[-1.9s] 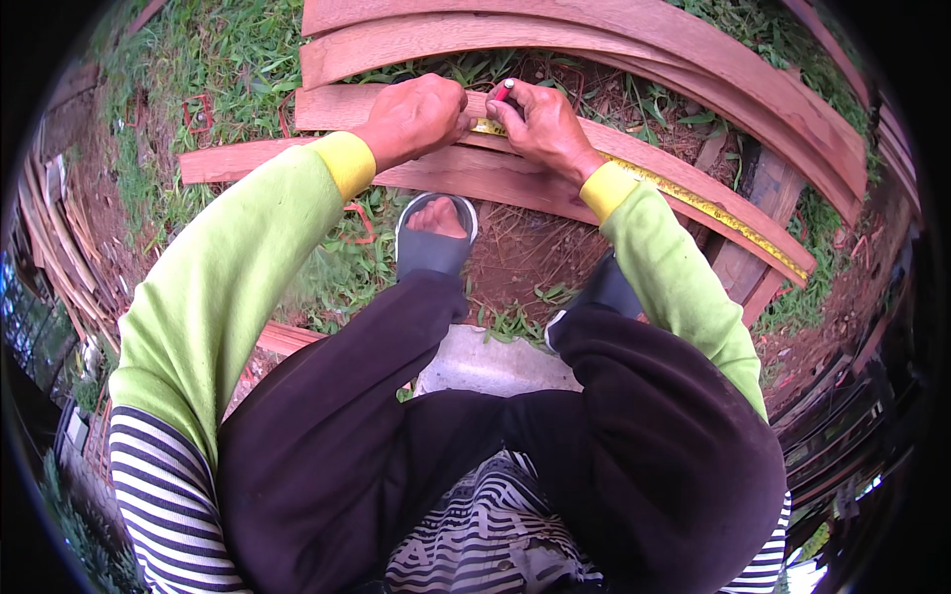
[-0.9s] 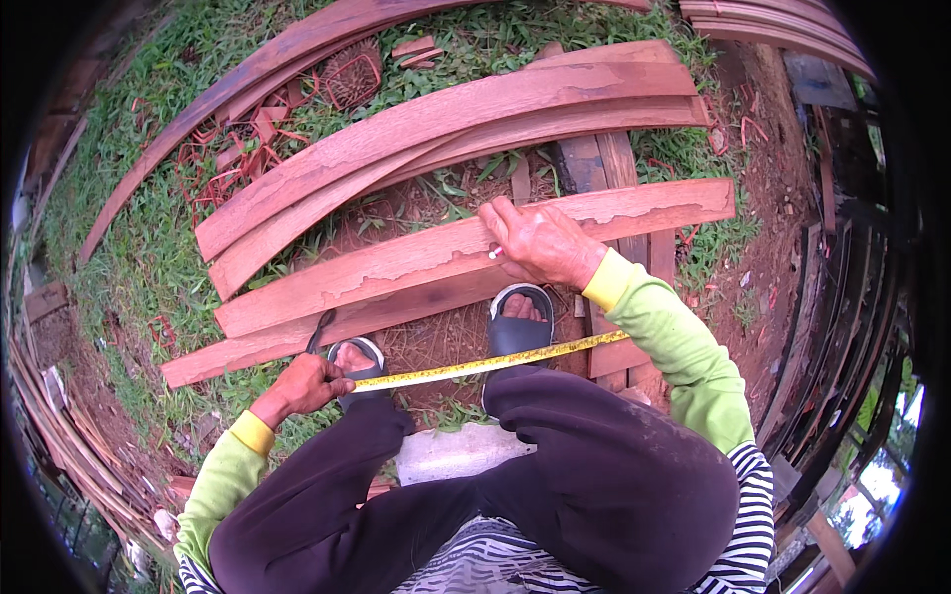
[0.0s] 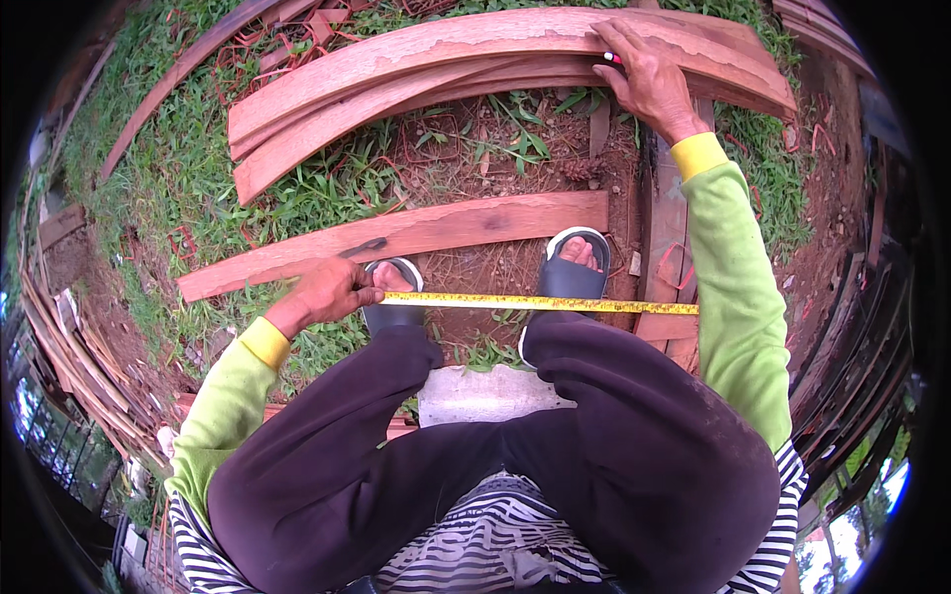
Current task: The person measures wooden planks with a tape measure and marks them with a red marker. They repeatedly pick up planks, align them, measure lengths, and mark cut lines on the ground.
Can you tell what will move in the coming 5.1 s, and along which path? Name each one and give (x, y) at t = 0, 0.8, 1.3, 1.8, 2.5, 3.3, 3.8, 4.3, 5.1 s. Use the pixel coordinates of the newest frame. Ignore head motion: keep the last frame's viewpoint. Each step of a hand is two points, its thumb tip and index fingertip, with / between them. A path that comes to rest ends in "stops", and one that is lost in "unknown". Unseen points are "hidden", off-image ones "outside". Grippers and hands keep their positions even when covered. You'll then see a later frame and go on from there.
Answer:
tape measure with black case and yellow blade: (363, 288) (345, 282) (340, 276) (325, 254) (268, 247) (293, 231) (416, 182) (417, 182) (400, 187)
red marker with white end: (612, 59) (469, 226) (562, 198) (665, 175) (651, 196) (673, 179) (685, 171) (692, 179) (654, 149)
reddish plank with dark knot: (401, 235) (401, 235) (440, 192) (550, 167) (551, 164) (553, 160) (600, 163) (603, 162) (529, 170)
left hand: (378, 298)/(366, 300) (362, 297)/(347, 300) (356, 286)/(343, 286) (343, 256)/(333, 269) (281, 244)/(274, 252) (307, 230)/(300, 234) (437, 183)/(425, 181) (435, 182)/(424, 183) (411, 186)/(398, 186)
right hand: (603, 65)/(598, 26) (494, 228)/(488, 194) (499, 203)/(505, 165) (666, 180)/(681, 157) (647, 200)/(663, 175) (578, 183)/(566, 137) (688, 195)/(687, 147) (691, 197)/(696, 149) (670, 120)/(635, 119)

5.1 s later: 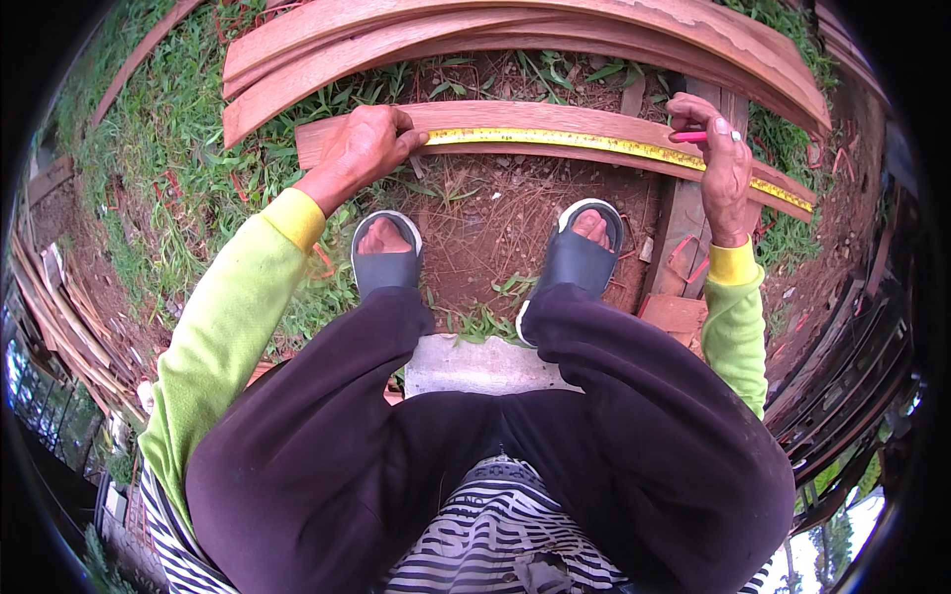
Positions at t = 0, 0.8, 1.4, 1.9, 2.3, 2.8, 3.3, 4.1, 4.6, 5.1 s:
tape measure with black case and yellow blade: (409, 137) (420, 130) (419, 131) (418, 132) (418, 131) (419, 131) (420, 128) (439, 176) (428, 166) (271, 65)
red marker with white end: (695, 137) (517, 95) (512, 95) (509, 96) (508, 94) (506, 96) (510, 91) (604, 201) (686, 209) (636, 217)
right hand: (718, 111)/(679, 101) (496, 106)/(505, 110) (494, 107)/(503, 111) (491, 106)/(502, 108) (490, 107)/(502, 108) (490, 106)/(501, 107) (491, 106)/(504, 107) (603, 208)/(578, 204) (682, 176)/(648, 176) (629, 197)/(594, 201)

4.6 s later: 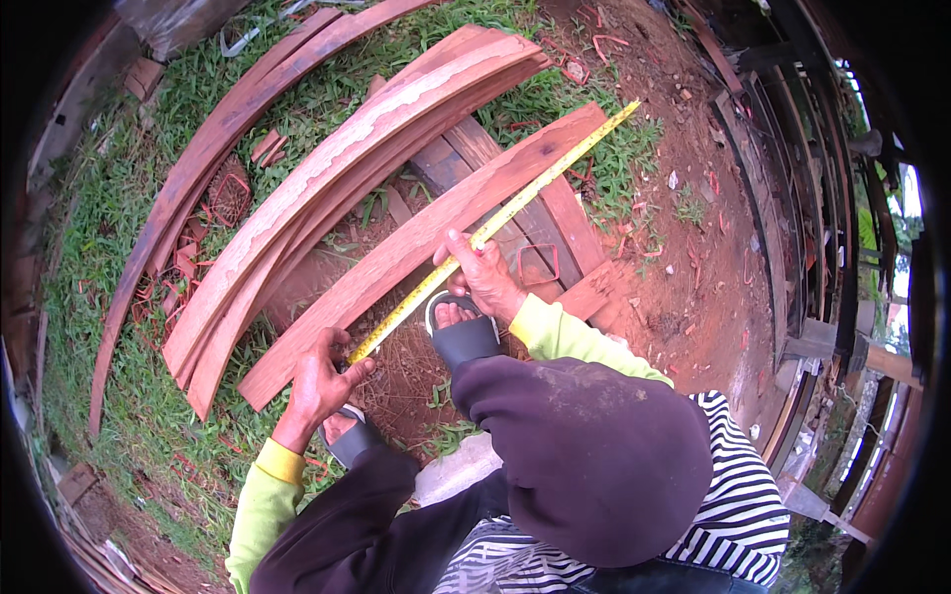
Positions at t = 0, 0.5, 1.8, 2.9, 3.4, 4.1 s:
tape measure with black case and yellow blade: (340, 358) (191, 363) (516, 312) (516, 312) (628, 354) hidden
red marker with white end: (478, 247) (420, 300) (585, 348) (451, 294) (702, 378) hidden
left hand: (369, 364)/(342, 338) (230, 342)/(199, 324) (340, 353)/(340, 324) (303, 413)/(290, 392) (294, 394)/(282, 371) (337, 364)/(330, 349)
right hand: (451, 232)/(437, 255) (390, 301)/(389, 316) (585, 348)/(592, 323) (455, 294)/(462, 282) (685, 375)/(669, 385) (602, 439)/(601, 431)

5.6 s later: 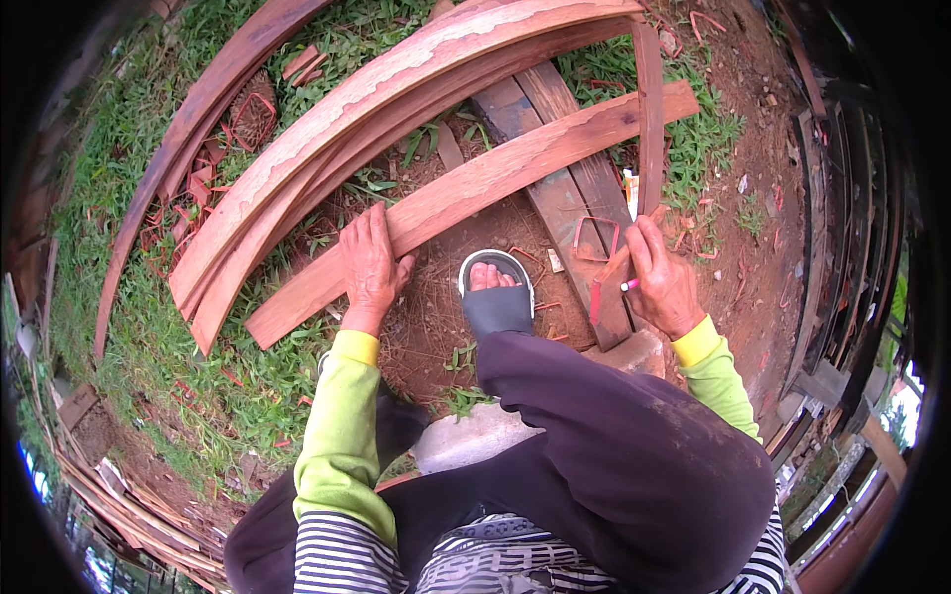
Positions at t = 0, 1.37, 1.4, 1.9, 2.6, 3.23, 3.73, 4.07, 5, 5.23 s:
red marker with white end: (630, 285) (618, 260) (618, 260) (611, 250) (615, 248) (606, 245) (613, 242) (624, 247) (659, 228) (649, 221)
reddish plank with pale wavy patch: (364, 89) (394, 122) (395, 120) (387, 106) (400, 103) (365, 126) stops
reddish plank with dark knot: (468, 187) (466, 192) (466, 192) (466, 192) (466, 192) (466, 192) (466, 192) (436, 204) hidden hidden
L-shaped wooden try square: (649, 193) (644, 191) (644, 190) (645, 188) (646, 182) (641, 188) (641, 182) (655, 186) (672, 194) (667, 185)
plain reddish wooden plank: (285, 193) (285, 193) (285, 193) (405, 51) (248, 294) (252, 283) stops
reddish-brown wooden plank: (404, 116) (404, 116) (404, 116) (482, 16) (512, 16) hidden hidden hidden hidden hidden
left hand: (410, 255)/(382, 202) (350, 183)/(316, 129) (352, 183)/(315, 130) (380, 148)/(334, 85) (403, 132)/(382, 76) (441, 196)/(412, 141) (453, 256)/(447, 253) (396, 247)/(406, 235) unknown
right hand: (635, 274)/(631, 227) (627, 267)/(627, 212) (626, 266)/(626, 211) (615, 262)/(620, 208) (616, 261)/(621, 209) (604, 256)/(609, 206) (608, 248)/(610, 198) (614, 248)/(625, 198) (629, 218)/(668, 193) (627, 217)/(667, 193)

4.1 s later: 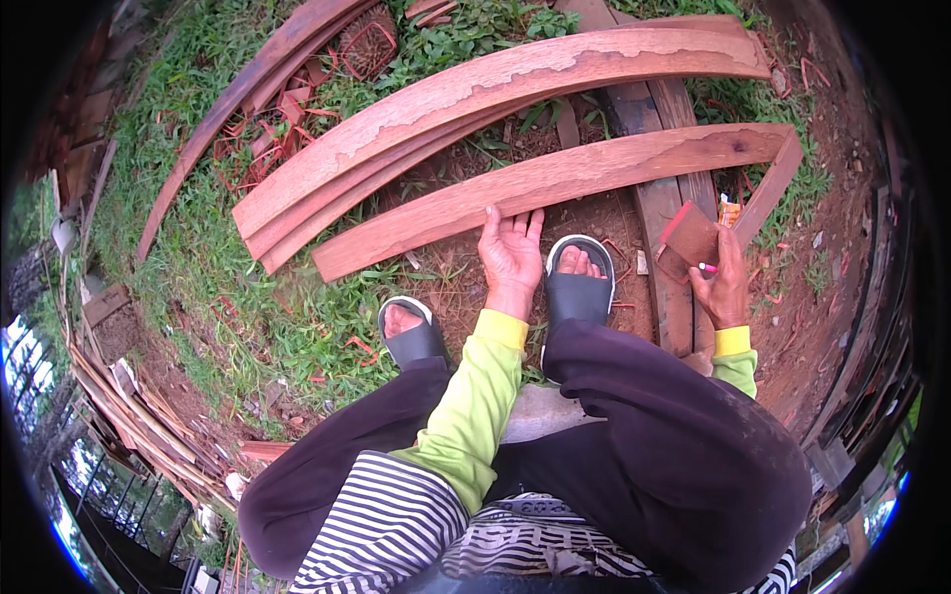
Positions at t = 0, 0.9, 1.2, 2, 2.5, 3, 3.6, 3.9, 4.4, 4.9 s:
red marker with white end: (707, 269) (742, 260) (734, 250) (742, 271) (693, 200) (565, 152) (621, 133) (619, 140) (635, 163) (572, 157)
reddish plank with dark knot: (550, 177) hidden hidden (519, 71) (510, 79) (528, 64) stops
L-shaped wooden try square: (750, 220) (760, 231) (757, 221) (761, 237) (722, 105) (583, 47) (585, 40) (537, 55) (518, 105) (518, 104)
right hand: (697, 267)/(721, 222) (718, 242)/(757, 229) (717, 240)/(756, 229) (718, 258)/(761, 235) (701, 197)/(687, 120) (591, 144)/(548, 89) (580, 114)/(579, 115) (616, 117)/(605, 80) (619, 150)/(634, 121) (548, 142)/(542, 167)

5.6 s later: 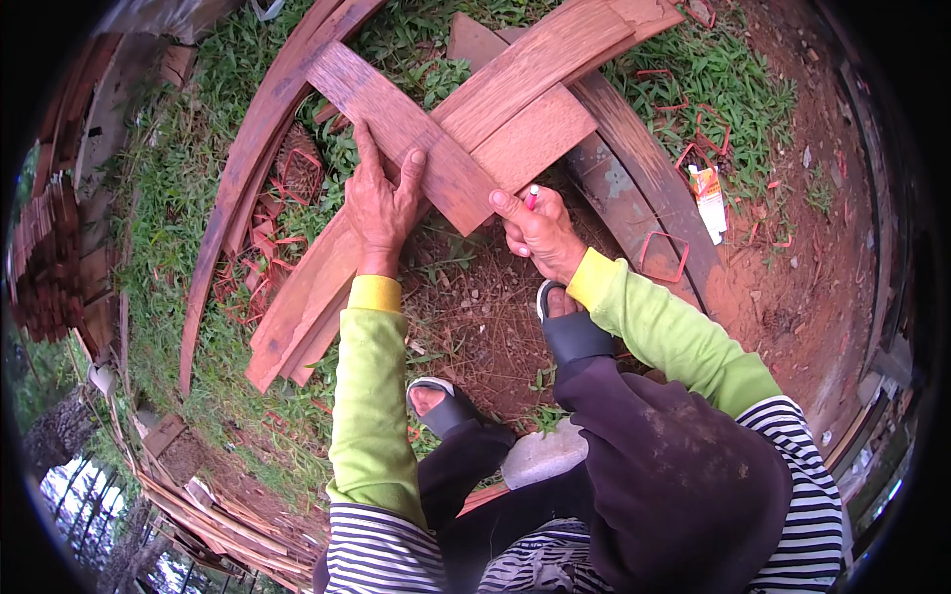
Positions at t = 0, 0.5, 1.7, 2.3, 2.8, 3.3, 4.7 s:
red marker with white end: (530, 198) (528, 194) (528, 191) (533, 191) (534, 191) (525, 193) (594, 158)
left hand: (423, 152)/(360, 121) (421, 154)/(379, 118) (416, 151)/(388, 114) (415, 151)/(390, 111) (417, 151)/(390, 113) (420, 153)/(389, 115) (466, 171)/(393, 110)
right hand: (491, 193)/(505, 209) (486, 193)/(503, 210) (489, 190)/(506, 210) (492, 191)/(507, 207) (493, 191)/(506, 209) (487, 190)/(502, 214) (586, 116)/(552, 144)

